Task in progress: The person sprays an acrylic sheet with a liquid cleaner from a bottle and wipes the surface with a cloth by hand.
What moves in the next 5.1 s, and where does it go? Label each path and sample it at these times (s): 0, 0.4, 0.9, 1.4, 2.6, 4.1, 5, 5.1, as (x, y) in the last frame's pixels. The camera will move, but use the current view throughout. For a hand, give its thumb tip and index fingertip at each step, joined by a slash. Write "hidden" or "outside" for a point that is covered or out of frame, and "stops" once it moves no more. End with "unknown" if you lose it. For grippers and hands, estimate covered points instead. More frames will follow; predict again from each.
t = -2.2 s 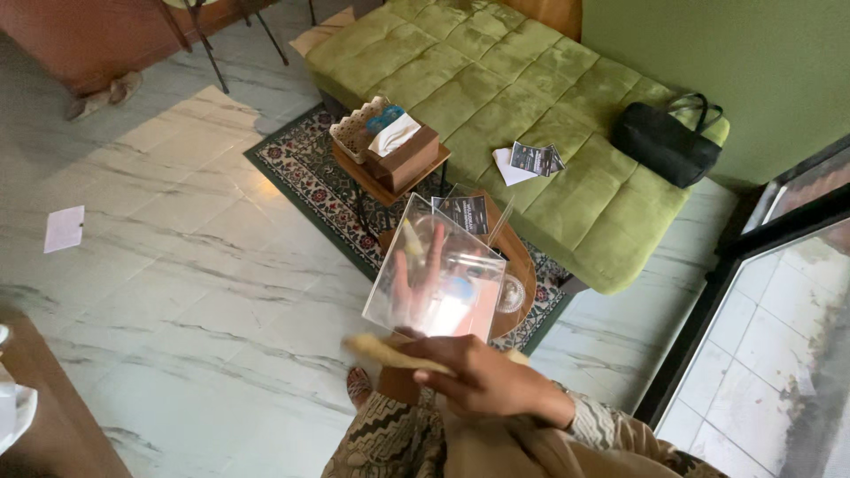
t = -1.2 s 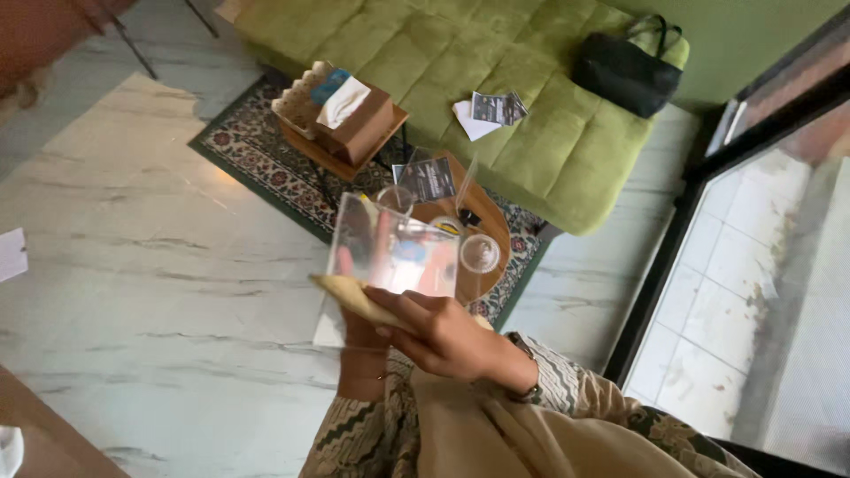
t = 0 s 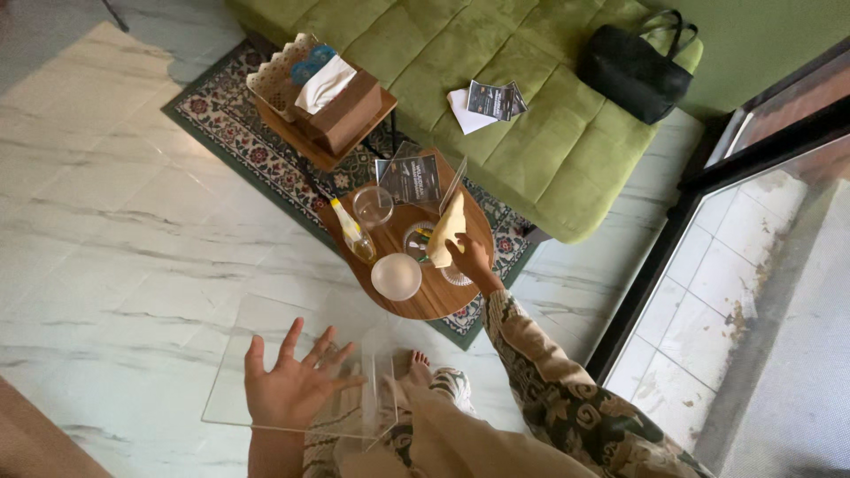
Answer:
clear acrylic sign holder: (303, 369) (391, 280) (509, 228) (539, 203) (533, 123) hidden (558, 122) (558, 122)
clear acrylic sign holder: (425, 181) (425, 181) (425, 181) (425, 181) (425, 181) (425, 181) (419, 164) (418, 163)
left hand: (256, 337)/(302, 321) (383, 275)/(418, 257) (566, 232)/(568, 229) (580, 191)/(580, 185) (562, 56)/(534, 57) (429, 242)/(417, 244) (441, 172)/(420, 168) (456, 181)/(436, 178)
right hand: (443, 240)/(453, 231) (468, 267)/(455, 262) (651, 217)/(640, 214) (646, 143)/(639, 142) (570, 63)/(574, 60) (406, 204)/(398, 205) (454, 155)/(440, 146) (457, 159)/(441, 153)

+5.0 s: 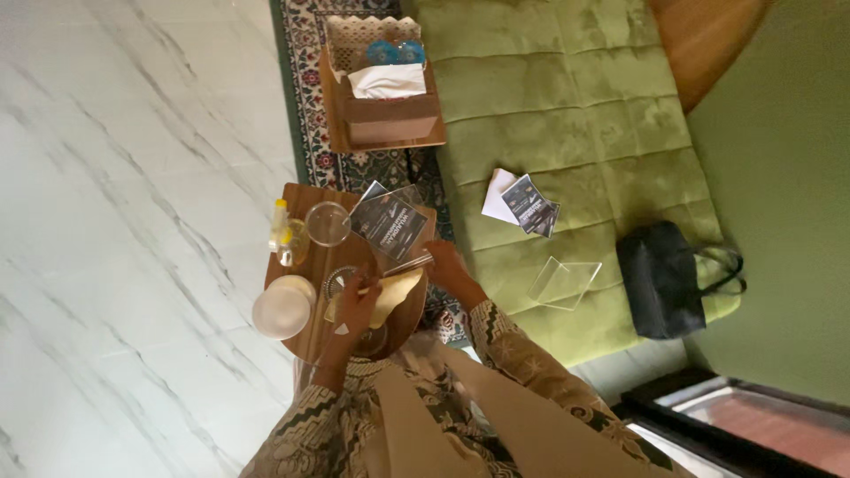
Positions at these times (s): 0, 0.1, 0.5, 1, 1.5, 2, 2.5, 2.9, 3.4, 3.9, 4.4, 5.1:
clear acrylic sign holder: (401, 236) (404, 233) (415, 239) (405, 229) (192, 317) outside (138, 470) (135, 377) (346, 249) (523, 327) (524, 345) (493, 321)
yellow spray bottle: (287, 235) (287, 235) (287, 235) (287, 235) (287, 235) (278, 269) (274, 260) (251, 234) (517, 294) outside outside outside
left hand: (380, 283)/(368, 261) (392, 299)/(381, 278) (402, 311)/(393, 292) (395, 253)/(391, 236) (151, 403)/(143, 382) outside outside outside/(72, 468) (299, 328)/(300, 297) (479, 337)/(506, 336) (484, 348)/(507, 348) (448, 336)/(470, 329)
right hand: (428, 263)/(422, 245) (431, 266)/(422, 248) (448, 260)/(437, 254) (468, 284)/(452, 276) (318, 275)/(310, 228) (254, 304)/(258, 235) (253, 276)/(259, 218) (230, 258)/(247, 183) (509, 326)/(558, 267) outside outside outside

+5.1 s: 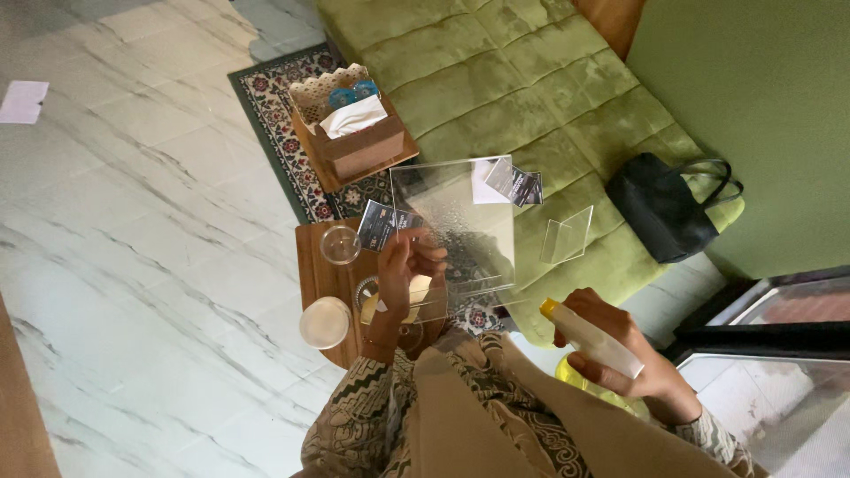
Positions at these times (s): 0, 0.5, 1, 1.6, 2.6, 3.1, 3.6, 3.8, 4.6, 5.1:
clear acrylic sign holder: (454, 236) (419, 231) (294, 272) (226, 435) (270, 350) (334, 308) (352, 306) (346, 294) (404, 289) (385, 300)
yellow cloth: (414, 295) (414, 295) (414, 295) (414, 295) (414, 295) (384, 320) (378, 302) (402, 268) (426, 252) (402, 255)
yellow spray bottle: (591, 356) (572, 341) (457, 243) (257, 260) (271, 291) stops
left hand: (401, 236)/(422, 231) (365, 240)/(391, 232) (238, 313)/(269, 290) outside/(225, 475) (223, 407)/(249, 379) (280, 344)/(307, 327) (294, 337)/(319, 320) (293, 321)/(314, 312) (355, 292)/(373, 290) (336, 309)/(353, 304)
right hand: (571, 364)/(557, 328) (554, 344)/(535, 310) (457, 233)/(441, 215) (251, 261)/(236, 237) (325, 267)/(317, 258) (379, 302)/(376, 295) (388, 292)/(392, 285) (416, 254)/(425, 251) (420, 310)/(426, 244) (408, 305)/(403, 248)

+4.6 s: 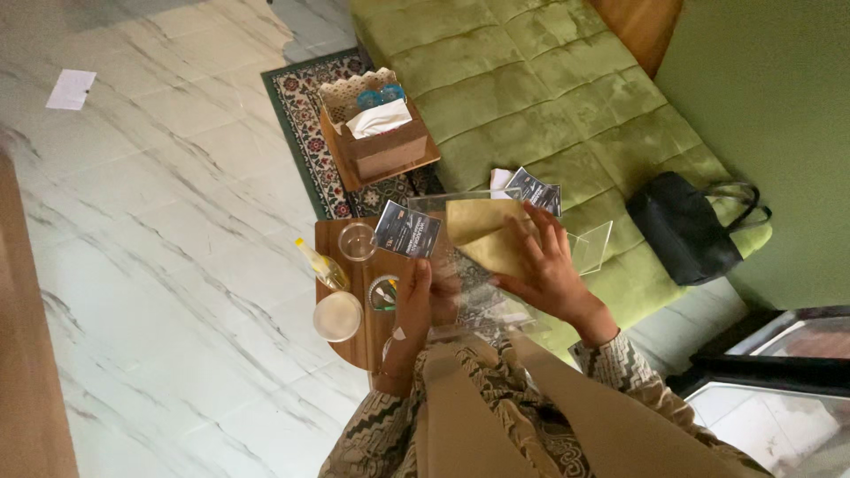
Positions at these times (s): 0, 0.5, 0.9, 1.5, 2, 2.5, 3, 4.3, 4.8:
clear acrylic sign holder: (467, 266) (451, 274) (444, 274) (462, 283) (456, 280) (456, 281) (436, 275) (420, 264) (431, 271)
yellow cloth: (489, 234) (457, 241) (419, 291) (428, 261) (426, 234) (427, 245) (416, 284) (446, 315) (428, 331)
left hand: (423, 264)/(437, 265) (407, 278)/(419, 276) (394, 277)/(412, 273) (415, 277)/(429, 287) (406, 281)/(422, 283) (415, 282)/(431, 295) (377, 284)/(399, 282) (365, 276)/(390, 283) (384, 286)/(402, 298)
right hand: (493, 281)/(509, 217) (479, 276)/(481, 222) (442, 341)/(425, 312) (440, 298)/(425, 269) (448, 256)/(439, 234) (441, 282)/(430, 257) (441, 289)/(425, 285) (486, 319)/(460, 319) (456, 342)/(438, 341)

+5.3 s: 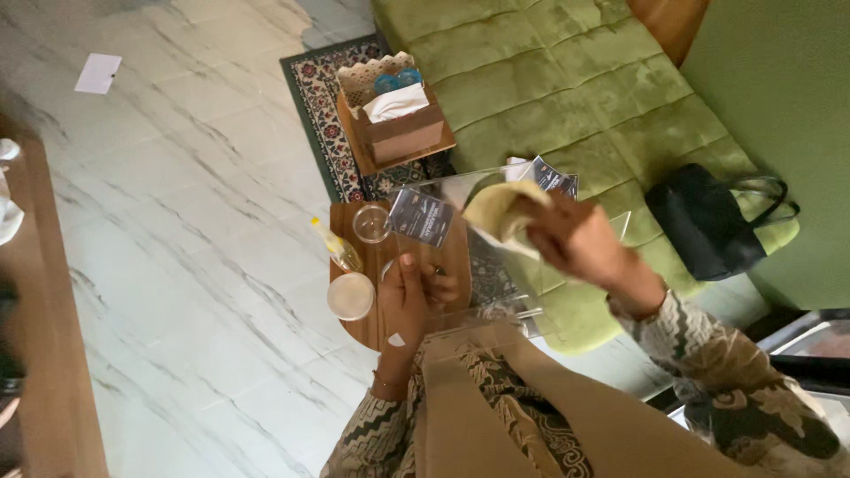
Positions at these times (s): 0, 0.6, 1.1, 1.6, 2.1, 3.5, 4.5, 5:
clear acrylic sign holder: (471, 252) (567, 245) (671, 274) (726, 269) (689, 261) (691, 267) (682, 262) (689, 255)
yellow cloth: (502, 212) (547, 277) (630, 257) (737, 201) (706, 182) (693, 207) (684, 243) (676, 228)
left hand: (404, 257)/(428, 269) (511, 240)/(520, 264) (617, 268)/(629, 276) (665, 264)/(677, 280) (643, 266)/(654, 283) (645, 252)/(646, 262) (644, 258)/(647, 275) (655, 254)/(652, 271)
right hand: (526, 232)/(514, 225) (563, 308)/(549, 295) (659, 255)/(652, 248) (723, 235)/(725, 225) (702, 214)/(704, 200) (689, 233)/(695, 213) (680, 273)/(682, 275) (678, 262)/(684, 245)

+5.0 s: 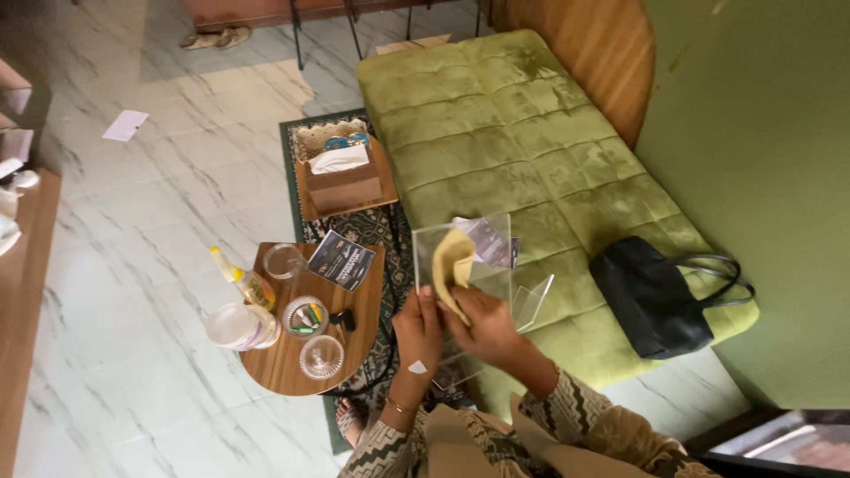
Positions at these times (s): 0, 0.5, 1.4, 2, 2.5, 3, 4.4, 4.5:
clear acrylic sign holder: (465, 292) (478, 295) (443, 277) (405, 272) (459, 290) (353, 353) (97, 380) (97, 377)
yellow cloth: (453, 266) (471, 242) (461, 275) (541, 256) (469, 281) (361, 361) (281, 256) (281, 256)
left hand: (426, 288)/(437, 306) (439, 285)/(447, 306) (403, 275)/(416, 289) (348, 277)/(368, 294) (438, 302)/(393, 276) (309, 340)/(342, 318) (16, 396)/(93, 373) (13, 394)/(90, 372)
right hand: (454, 299)/(460, 282) (471, 248)/(481, 247) (467, 314)/(457, 300) (527, 272)/(532, 269) (493, 270)/(472, 285) (348, 358)/(337, 321) (231, 268)/(234, 245) (217, 275)/(219, 245)

